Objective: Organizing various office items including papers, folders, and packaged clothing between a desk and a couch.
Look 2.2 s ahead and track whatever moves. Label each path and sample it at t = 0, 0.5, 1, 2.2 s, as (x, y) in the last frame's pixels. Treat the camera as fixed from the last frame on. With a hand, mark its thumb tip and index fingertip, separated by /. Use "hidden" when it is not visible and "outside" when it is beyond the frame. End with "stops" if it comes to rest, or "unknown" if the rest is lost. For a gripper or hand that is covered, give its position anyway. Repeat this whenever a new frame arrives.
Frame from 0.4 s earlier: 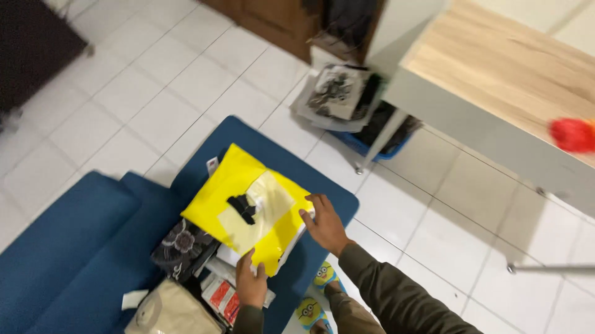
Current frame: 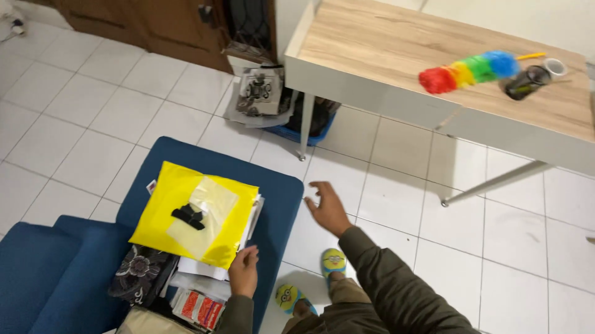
left hand: (255, 253)/(255, 247) (391, 207)/(392, 204) (514, 178)/(515, 177) outside
right hand: (305, 200)/(310, 185) (464, 183)/(461, 175) (592, 166)/(581, 163) outside

